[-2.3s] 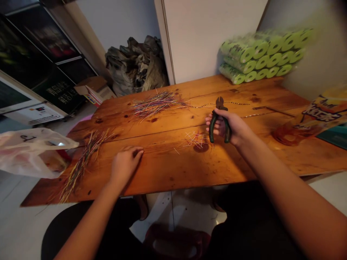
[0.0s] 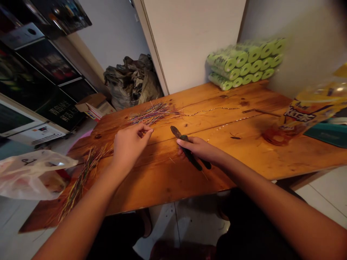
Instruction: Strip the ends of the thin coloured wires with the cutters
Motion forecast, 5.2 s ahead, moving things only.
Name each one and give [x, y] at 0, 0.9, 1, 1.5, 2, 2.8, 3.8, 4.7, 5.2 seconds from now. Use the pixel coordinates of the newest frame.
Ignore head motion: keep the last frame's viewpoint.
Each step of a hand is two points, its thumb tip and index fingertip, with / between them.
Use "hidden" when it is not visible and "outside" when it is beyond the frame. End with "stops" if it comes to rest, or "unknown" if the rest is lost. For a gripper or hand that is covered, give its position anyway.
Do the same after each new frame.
dark green-handled wire cutters: [185, 144] [182, 144] [182, 144] [181, 144] [184, 146] [197, 149] [214, 128] [209, 122] [212, 121]
short thin wire piece: [154, 130] [167, 129] [166, 130] hidden hidden hidden hidden hidden hidden
left hand: [151, 131]/[151, 131] [164, 132]/[163, 133] [164, 132]/[163, 133] [171, 145]/[162, 137] [206, 169]/[189, 147] [175, 137]/[174, 131] [171, 134]/[168, 134] [171, 136]/[175, 135] [170, 135]/[174, 134]
right hand: [177, 140]/[180, 151] [173, 140]/[180, 153] [173, 140]/[180, 153] [171, 141]/[179, 155] [175, 141]/[182, 154] [188, 145]/[195, 157] [208, 119]/[206, 129] [208, 110]/[204, 121] [211, 108]/[207, 120]

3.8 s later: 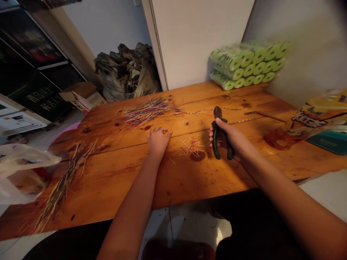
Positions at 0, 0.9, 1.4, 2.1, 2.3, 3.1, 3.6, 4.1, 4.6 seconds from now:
dark green-handled wire cutters: [221, 129] [216, 121] [220, 121] [228, 120] [229, 121] [225, 124] [223, 124] [220, 124] [194, 141]
left hand: [170, 131]/[168, 131] [171, 133]/[175, 133] [170, 133]/[174, 131] [164, 135]/[168, 135] [161, 135]/[168, 134] [159, 137]/[161, 134] [171, 134]/[170, 131] [172, 132]/[173, 133] [170, 125]/[172, 119]
right hand: [216, 119]/[212, 129] [216, 108]/[210, 120] [220, 107]/[214, 119] [233, 105]/[223, 117] [232, 106]/[223, 117] [227, 108]/[220, 121] [225, 109]/[218, 121] [221, 109]/[215, 121] [184, 137]/[189, 148]

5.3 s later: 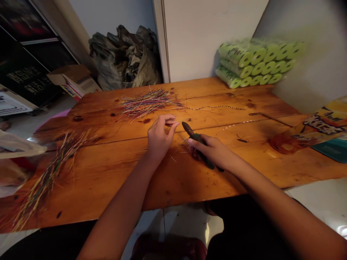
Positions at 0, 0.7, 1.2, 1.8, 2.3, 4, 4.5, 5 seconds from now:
dark green-handled wire cutters: [198, 142] [209, 131] [234, 124] [206, 142] [206, 142] [198, 152] [196, 157] [201, 153]
short thin wire piece: [180, 123] [180, 121] [179, 120] [183, 123] [187, 129] hidden [171, 139] [164, 142]
left hand: [177, 123]/[174, 118] [179, 123]/[178, 119] [176, 123]/[178, 122] [180, 125]/[182, 126] [184, 128]/[184, 129] [176, 150]/[180, 144] [164, 139]/[165, 138] [162, 143]/[163, 142]
right hand: [187, 139]/[192, 151] [200, 127]/[206, 138] [226, 115]/[223, 126] [196, 138]/[199, 147] [197, 137]/[201, 148] [187, 142]/[189, 157] [187, 147]/[188, 162] [194, 142]/[193, 157]

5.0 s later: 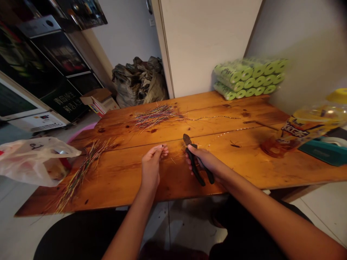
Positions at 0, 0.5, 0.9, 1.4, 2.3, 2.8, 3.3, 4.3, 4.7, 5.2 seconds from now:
dark green-handled wire cutters: [194, 155] [203, 151] [208, 145] [193, 162] [188, 164] [188, 164] [188, 164] [191, 159] stops
short thin wire piece: [165, 145] [157, 148] [160, 142] [164, 141] [173, 142] [172, 144] [171, 147] hidden hidden [180, 141]
left hand: [163, 146]/[164, 145] [154, 149]/[155, 147] [156, 147]/[157, 141] [161, 146]/[162, 139] [169, 147]/[171, 141] [170, 147]/[172, 143] [169, 148]/[170, 148] unknown
right hand: [189, 146]/[188, 157] [198, 143]/[195, 152] [199, 148]/[210, 151] [183, 158]/[188, 168] [179, 160]/[183, 172] [180, 160]/[185, 171] [180, 161]/[184, 173] [185, 154]/[189, 165] [186, 150]/[190, 162] [185, 153]/[190, 166]

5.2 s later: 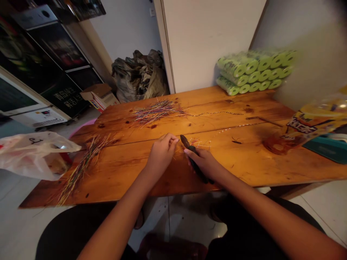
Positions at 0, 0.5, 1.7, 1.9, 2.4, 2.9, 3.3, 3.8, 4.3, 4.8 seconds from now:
dark green-handled wire cutters: [192, 155] [194, 156] [241, 134] [244, 143] [244, 146] stops
left hand: [176, 140]/[177, 142] [172, 140]/[173, 145] [167, 155]/[166, 152] [169, 156]/[167, 151] [165, 156]/[166, 152] [135, 157]/[139, 153] [150, 167]/[150, 156] [155, 168]/[153, 155] [143, 158]/[150, 150] [133, 165]/[146, 158]
right hand: [184, 149]/[189, 162] [186, 150]/[189, 163] [230, 135]/[237, 137] [235, 144]/[247, 144] [227, 136]/[237, 129] [187, 156]/[188, 152] [164, 132]/[164, 131] [151, 125]/[153, 125] [146, 135]/[144, 135] [135, 194]/[127, 190]

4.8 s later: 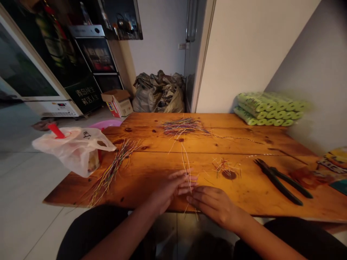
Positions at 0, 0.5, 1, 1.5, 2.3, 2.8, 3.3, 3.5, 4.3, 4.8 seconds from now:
few long thin pale wires: [186, 165] [184, 168] [184, 167] [182, 168] [180, 178] [178, 176] [179, 176] [180, 179] [180, 175] [170, 166]
left hand: [190, 175]/[193, 170] [186, 174]/[191, 170] [187, 173]/[192, 170] [187, 174]/[190, 174] [193, 186]/[193, 187] [189, 182]/[188, 183] [186, 178]/[189, 178] [192, 182]/[192, 185] [189, 181]/[188, 178] [180, 169]/[180, 167]
right hand: [198, 204]/[187, 199] [196, 206]/[186, 202] [199, 204]/[190, 199] [199, 205]/[190, 199] [194, 208]/[185, 206] [196, 204]/[187, 200] [202, 202]/[191, 196] [199, 205]/[188, 200] [199, 197]/[191, 192] [198, 196]/[190, 191]

